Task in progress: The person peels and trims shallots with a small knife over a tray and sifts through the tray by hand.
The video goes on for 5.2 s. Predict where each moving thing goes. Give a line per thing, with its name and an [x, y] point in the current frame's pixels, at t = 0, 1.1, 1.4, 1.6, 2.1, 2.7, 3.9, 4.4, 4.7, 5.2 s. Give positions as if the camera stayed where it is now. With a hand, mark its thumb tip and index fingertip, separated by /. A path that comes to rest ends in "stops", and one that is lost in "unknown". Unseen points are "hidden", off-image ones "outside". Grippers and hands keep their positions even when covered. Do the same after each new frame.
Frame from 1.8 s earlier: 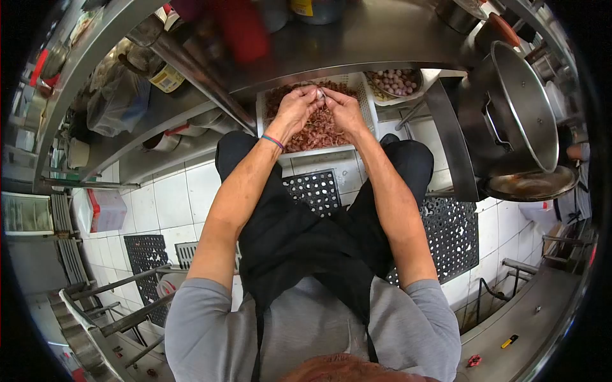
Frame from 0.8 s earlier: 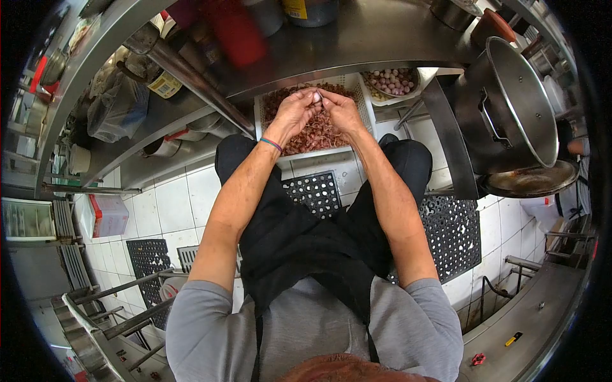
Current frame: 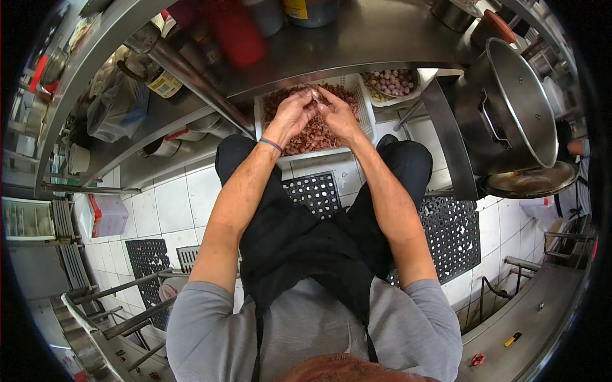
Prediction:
small paring knife: [318, 99] [322, 98] [330, 94] [322, 99] [334, 94] [321, 99] stops
right hand: [319, 107]/[319, 92] [325, 101]/[320, 93] [331, 96]/[329, 88] [325, 102]/[324, 91] [335, 96]/[332, 90] [321, 105]/[325, 89] [321, 103]/[318, 90] stops

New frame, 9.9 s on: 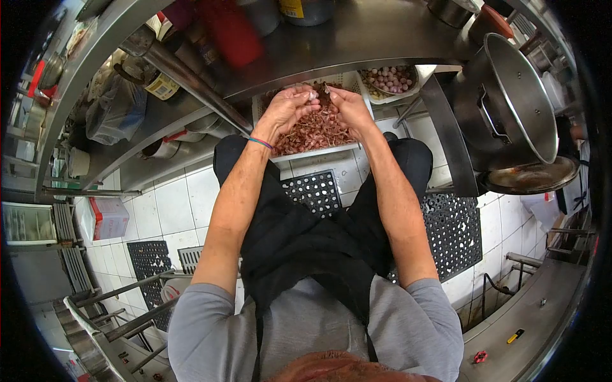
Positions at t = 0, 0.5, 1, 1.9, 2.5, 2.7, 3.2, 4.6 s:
small paring knife: [329, 92] [316, 97] [320, 96] [315, 98] [324, 91] [316, 97] stops
right hand: [330, 95]/[326, 88] [319, 102]/[316, 88] [325, 97]/[320, 91] [318, 103]/[314, 96] [325, 96]/[324, 85] [318, 102]/[318, 87] stops

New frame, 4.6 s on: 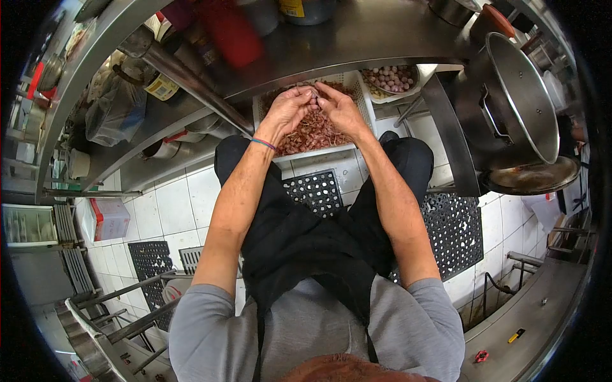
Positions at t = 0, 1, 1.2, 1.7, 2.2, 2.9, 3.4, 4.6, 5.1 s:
small paring knife: [318, 95] [320, 93] [316, 96] [317, 97] [317, 96] [334, 101] [335, 108] hidden [384, 116]
left hand: [308, 91]/[315, 89] [307, 90]/[315, 86] [306, 90]/[314, 85] [308, 92]/[315, 88] [308, 91]/[314, 85] [302, 90]/[309, 86] [299, 92]/[304, 90] [285, 103]/[285, 101] [282, 141]/[278, 138]
right hand: [320, 100]/[319, 85] [324, 97]/[324, 84] [319, 102]/[319, 86] [320, 99]/[316, 87] [322, 99]/[318, 88] [332, 108]/[335, 103] [341, 118]/[341, 113] [350, 117]/[348, 112] [348, 111]/[344, 108]

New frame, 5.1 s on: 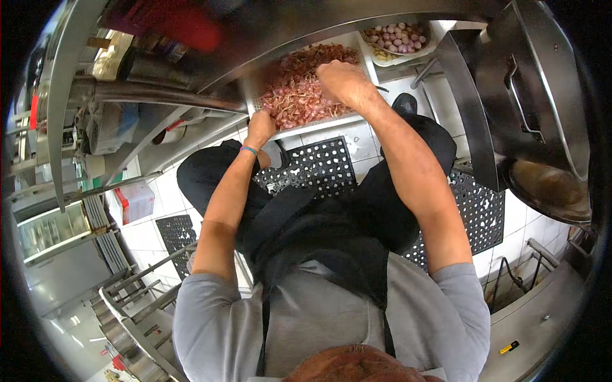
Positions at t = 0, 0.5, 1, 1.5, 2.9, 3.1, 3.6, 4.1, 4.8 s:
small paring knife: [381, 89] [380, 80] [382, 80] [290, 77] [265, 90] [266, 85] [283, 74] [290, 80] [273, 90]
left hand: [276, 117]/[273, 114] [282, 113]/[286, 104] [301, 120]/[302, 119] [264, 91]/[273, 89] [255, 87]/[267, 81] [267, 88]/[274, 82] [260, 88]/[275, 82] [261, 85]/[273, 78] [259, 86]/[269, 82]
right hand: [334, 85]/[331, 81] [330, 74]/[329, 72] [333, 75]/[331, 72] [302, 79]/[296, 71] [270, 94]/[265, 88] [271, 90]/[270, 88] [287, 75]/[294, 78] [296, 85]/[293, 76] [277, 93]/[269, 82]

